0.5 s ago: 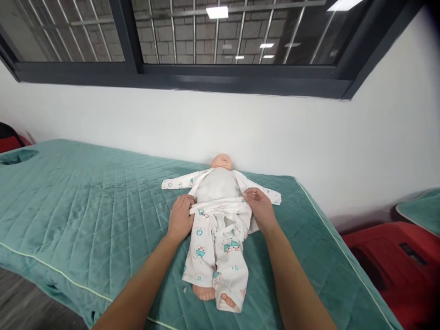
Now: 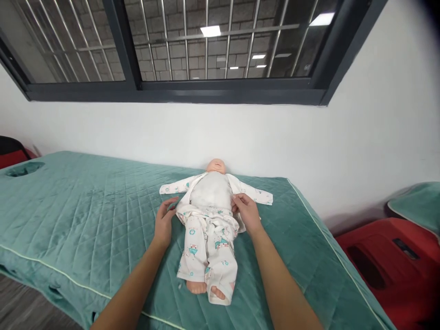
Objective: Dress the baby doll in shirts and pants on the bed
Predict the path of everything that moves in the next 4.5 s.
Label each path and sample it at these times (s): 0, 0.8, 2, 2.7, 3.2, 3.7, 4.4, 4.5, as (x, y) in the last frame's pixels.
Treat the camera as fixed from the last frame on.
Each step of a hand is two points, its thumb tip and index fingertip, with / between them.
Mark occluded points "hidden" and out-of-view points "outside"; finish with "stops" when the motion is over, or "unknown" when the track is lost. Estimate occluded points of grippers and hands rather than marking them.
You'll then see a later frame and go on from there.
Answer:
white patterned baby pants: (208, 243) (208, 243) (209, 243) (209, 245) (209, 240) (211, 235) stops
left hand: (176, 208)/(177, 200) (174, 185)/(173, 188) (199, 298)/(206, 281) (181, 279)/(184, 270) (203, 198)/(202, 198) (198, 188)/(195, 193) (190, 203)/(192, 199) (189, 205)/(192, 199)
right hand: (233, 194)/(233, 201) (240, 201)/(244, 207) (229, 201)/(232, 212) (225, 216)/(229, 213) (224, 208)/(230, 213) (226, 194)/(232, 198) (234, 208)/(235, 209) (232, 206)/(233, 207)

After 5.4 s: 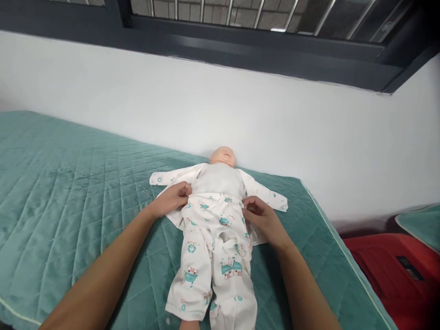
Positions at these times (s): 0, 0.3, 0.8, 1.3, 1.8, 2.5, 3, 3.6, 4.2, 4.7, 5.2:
right hand: (242, 208)/(244, 207) (241, 208)/(243, 207) (246, 207)/(245, 203) (245, 212)/(242, 209) (242, 207)/(236, 201) (242, 207)/(236, 204) (244, 206)/(240, 198) (247, 199)/(248, 193) (230, 207)/(235, 205) (229, 182)/(237, 189) (238, 188)/(239, 183)

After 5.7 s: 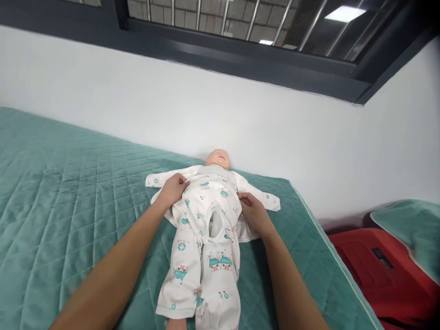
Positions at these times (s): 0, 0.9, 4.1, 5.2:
left hand: (188, 182)/(187, 184) (194, 193)/(198, 195) unknown

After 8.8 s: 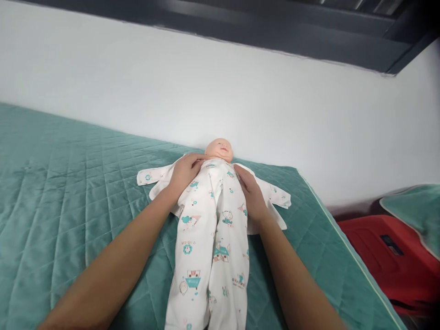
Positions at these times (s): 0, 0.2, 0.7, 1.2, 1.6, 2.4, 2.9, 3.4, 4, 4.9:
white patterned baby pants: (212, 234) (213, 242) (208, 255) (204, 287) (208, 290) (213, 296) (209, 274) (208, 272) (211, 253) (218, 246)
left hand: (200, 161)/(207, 161) (178, 176)/(186, 173) outside/(183, 324) outside outside outside outside outside (185, 228)/(197, 215) (202, 225)/(204, 221)

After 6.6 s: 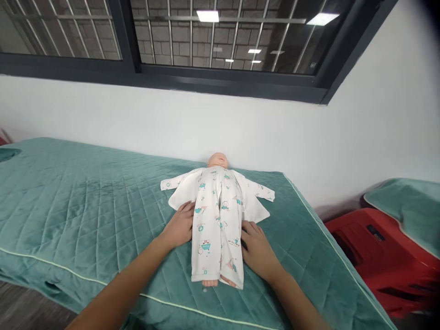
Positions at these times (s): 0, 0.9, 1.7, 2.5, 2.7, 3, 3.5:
white long-sleeved baby shirt: (247, 192) (243, 188) (244, 191) (233, 188) (232, 187) (229, 190) (221, 191)
left hand: (199, 223)/(209, 215) (179, 198)/(174, 195) (176, 194)/(176, 205) (176, 192)/(179, 199) (176, 193)/(179, 198) (181, 181)/(183, 191) (211, 170)/(212, 179)
right hand: (239, 239)/(229, 236) (244, 206)/(247, 206) (256, 201)/(253, 201) (237, 196)/(237, 202) (235, 197)/(234, 205) (231, 171)/(231, 177) (226, 166)/(226, 170)

